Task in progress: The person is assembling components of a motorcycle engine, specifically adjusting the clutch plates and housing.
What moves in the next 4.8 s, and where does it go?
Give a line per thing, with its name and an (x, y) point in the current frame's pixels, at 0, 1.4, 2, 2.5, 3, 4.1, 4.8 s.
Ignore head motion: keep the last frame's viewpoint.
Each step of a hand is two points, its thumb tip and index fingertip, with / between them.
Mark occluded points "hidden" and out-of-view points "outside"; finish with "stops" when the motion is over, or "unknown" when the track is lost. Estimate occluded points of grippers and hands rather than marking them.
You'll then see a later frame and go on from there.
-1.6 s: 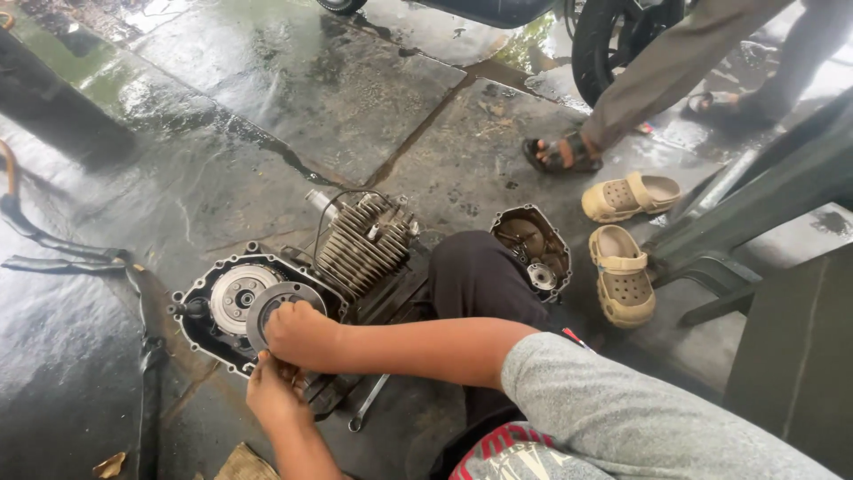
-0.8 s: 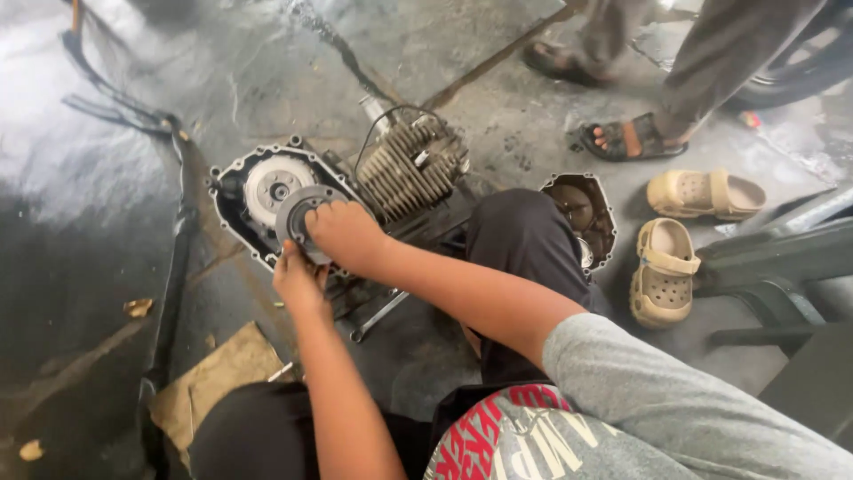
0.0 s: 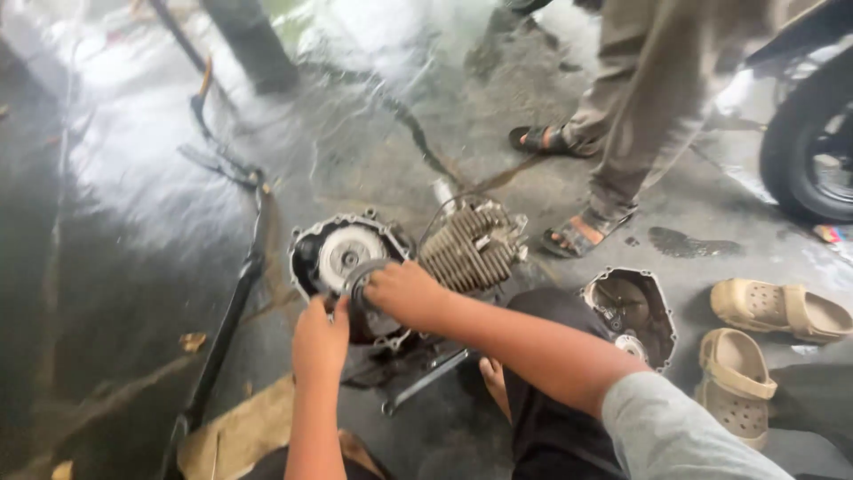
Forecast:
dark grey round metal clutch rotor: (377, 296) (388, 294) (397, 291) (396, 287) (391, 287) (403, 286) (394, 282)
left hand: (350, 301)/(332, 302) (355, 292)/(348, 300) (413, 347)/(396, 354) (356, 289)/(350, 291) (423, 344)/(421, 344) (438, 332)/(429, 339) (460, 342)/(465, 348)
right hand: (385, 305)/(378, 294) (384, 303)/(396, 292) (388, 296)/(402, 285) (402, 293)/(403, 288) (399, 292)/(400, 292) (410, 291)/(405, 279) (394, 291)/(404, 276)

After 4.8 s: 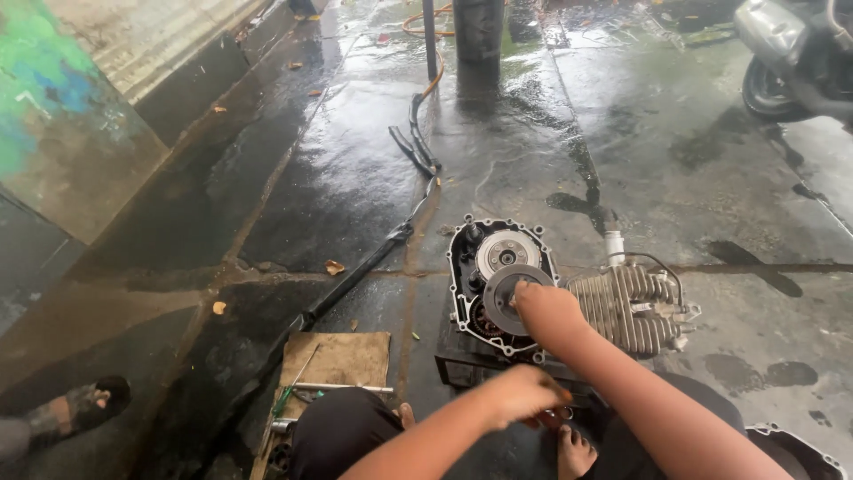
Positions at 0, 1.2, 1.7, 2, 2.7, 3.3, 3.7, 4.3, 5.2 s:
dark grey round metal clutch rotor: (518, 299) (524, 302) (500, 304) (510, 318) (514, 316) (518, 308) (518, 296) (512, 298) (519, 304)
left hand: (556, 384)/(557, 393) (501, 302)/(494, 312) (524, 340)/(527, 355) (484, 316)/(487, 332) (477, 307)/(481, 324) (506, 331)/(503, 348) (485, 302)/(489, 314) (505, 335)/(500, 331) (492, 302)/(472, 291)
right hand: (514, 306)/(530, 297) (516, 321)/(534, 311) (510, 328)/(515, 304) (509, 330)/(508, 304) (521, 326)/(516, 307) (533, 321)/(522, 301) (532, 315)/(532, 303) (522, 309)/(526, 298) (515, 306)/(526, 289)

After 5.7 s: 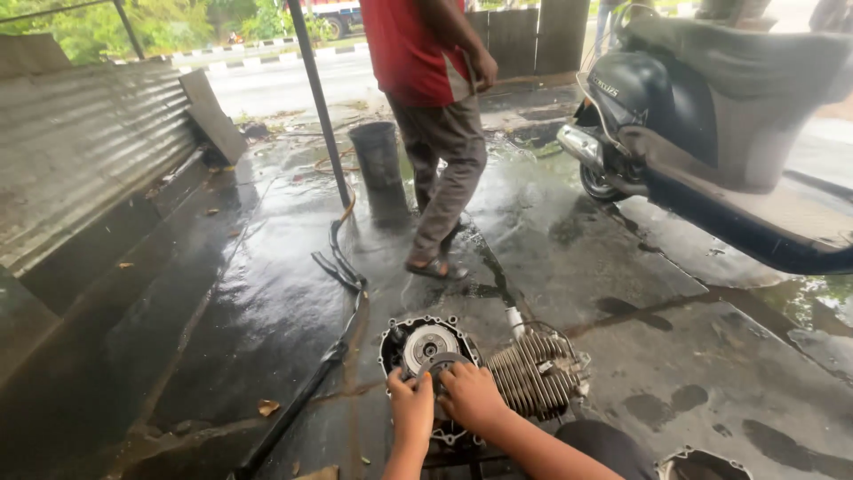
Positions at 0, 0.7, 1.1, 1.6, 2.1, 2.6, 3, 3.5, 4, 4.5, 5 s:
dark grey round metal clutch rotor: (446, 381) (448, 385) (446, 366) (441, 362) (452, 361) (453, 363) (457, 364) (451, 369) (455, 374) (453, 373) (455, 365)
left hand: (426, 370)/(399, 367) (406, 379)/(382, 380) (403, 373)/(379, 375) (408, 368)/(386, 366) (430, 361)/(411, 361) (434, 356)/(428, 364) (461, 388)/(472, 406) (431, 388)/(439, 402) (461, 400)/(459, 402) (436, 395)/(446, 402) (440, 380)/(437, 382)
right hand: (442, 400)/(444, 375) (443, 400)/(445, 382) (446, 387)/(445, 368) (443, 389)/(442, 373) (458, 402)/(452, 374) (460, 408)/(454, 378) (458, 371)/(457, 356) (446, 377)/(457, 367) (451, 375)/(460, 371) (451, 378)/(457, 370) (461, 380)/(449, 364)

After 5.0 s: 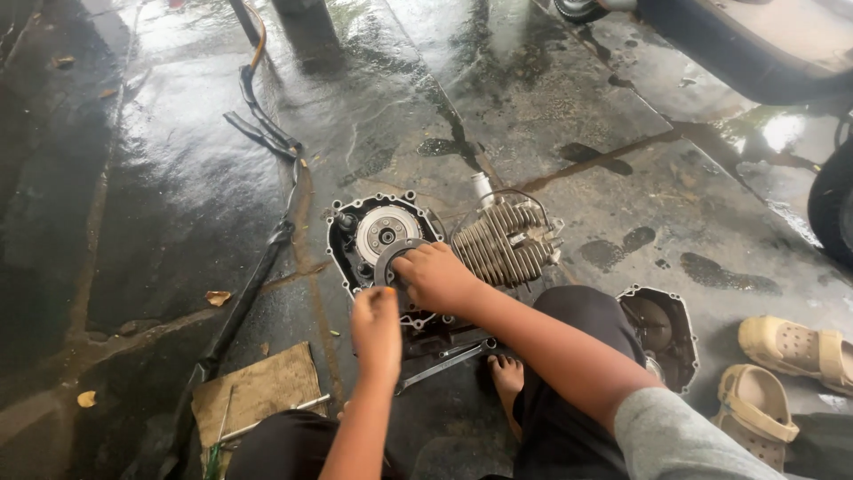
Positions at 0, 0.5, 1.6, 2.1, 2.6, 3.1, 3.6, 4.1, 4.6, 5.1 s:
left hand: (390, 291)/(388, 292) (398, 301)/(399, 310) (398, 302)/(414, 311) (401, 297)/(416, 311) (360, 285)/(368, 292) (366, 277)/(380, 287) (387, 290)/(403, 299) (391, 297)/(403, 302) (417, 307)/(432, 315) (384, 291)/(382, 296)
right hand: (414, 287)/(400, 271) (405, 284)/(409, 273) (400, 285)/(406, 273) (388, 286)/(402, 269) (398, 289)/(388, 274) (402, 291)/(395, 278) (404, 289)/(401, 275) (401, 288)/(402, 275) (393, 291)/(403, 277) (391, 289)/(387, 254)

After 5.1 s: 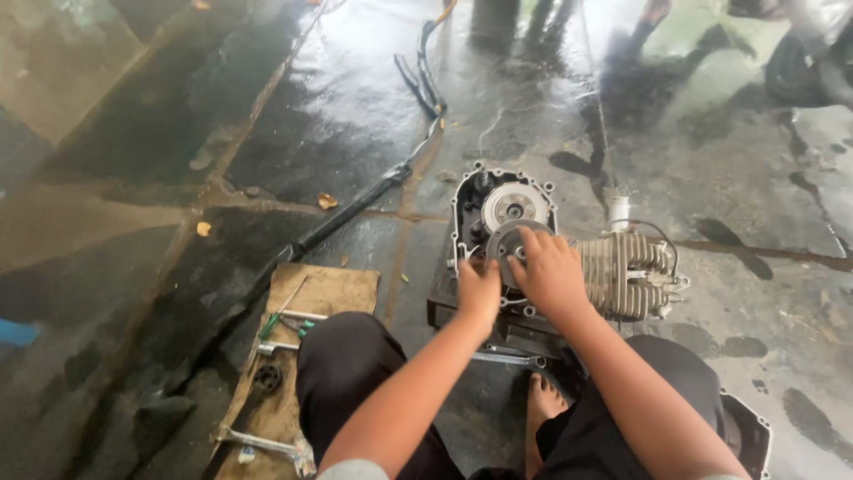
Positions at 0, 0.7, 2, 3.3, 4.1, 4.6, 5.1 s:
left hand: (494, 259)/(488, 263) (474, 236)/(479, 241) (510, 275)/(517, 296) (498, 251)/(502, 266) (501, 251)/(503, 264) (508, 262)/(515, 274) (511, 265)/(515, 277)
right hand: (511, 258)/(523, 227) (508, 262)/(523, 246) (526, 272)/(528, 254) (524, 260)/(534, 248) (524, 264)/(534, 257) (522, 266)/(532, 257) (529, 270)/(536, 255)

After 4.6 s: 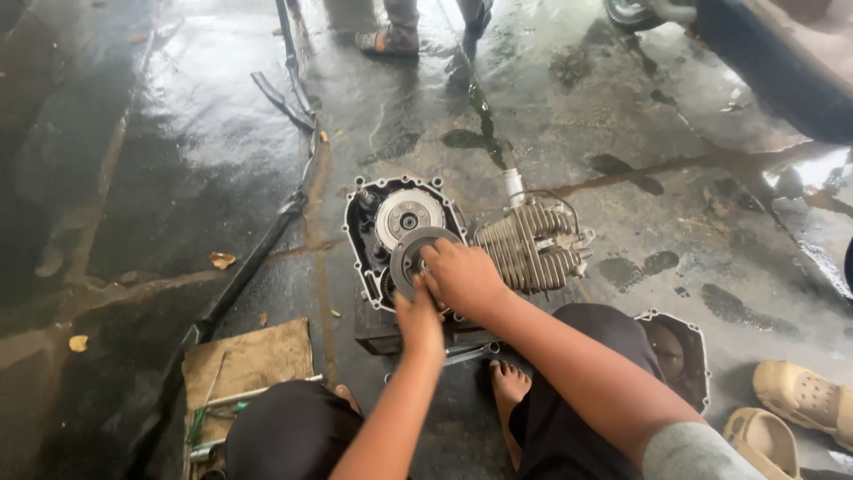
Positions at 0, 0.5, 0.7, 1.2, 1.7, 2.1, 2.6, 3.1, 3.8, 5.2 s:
left hand: (417, 272)/(429, 281) (422, 273)/(431, 283) (412, 262)/(415, 267) (420, 272)/(426, 275) (420, 267)/(426, 272) (419, 272)/(426, 280) (408, 257)/(409, 270) (399, 268)/(410, 282) (402, 275)/(416, 290) (382, 253)/(390, 269)

